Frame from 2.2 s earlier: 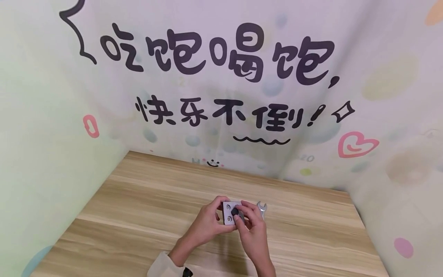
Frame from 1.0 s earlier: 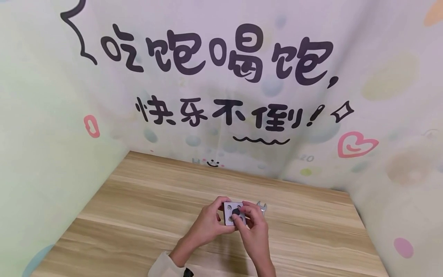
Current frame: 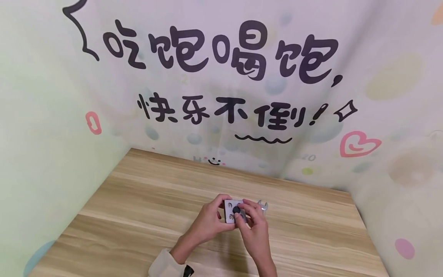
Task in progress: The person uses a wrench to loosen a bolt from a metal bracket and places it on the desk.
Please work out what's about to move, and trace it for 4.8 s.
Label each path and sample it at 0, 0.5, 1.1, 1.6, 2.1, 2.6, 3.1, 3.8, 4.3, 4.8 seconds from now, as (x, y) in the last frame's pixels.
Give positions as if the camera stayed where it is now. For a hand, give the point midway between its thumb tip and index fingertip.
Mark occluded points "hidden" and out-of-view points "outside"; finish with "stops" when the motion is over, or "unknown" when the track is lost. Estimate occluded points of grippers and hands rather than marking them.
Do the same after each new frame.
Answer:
square metal bracket: (235, 212) (236, 212) (236, 212) (236, 204) stops
black hex bolt: (237, 210) (238, 210) (238, 210) (237, 202) stops
right hand: (235, 210) (237, 208) (236, 211) (236, 203) (236, 201) (236, 201) (236, 204) (236, 201) (237, 200) (238, 203)

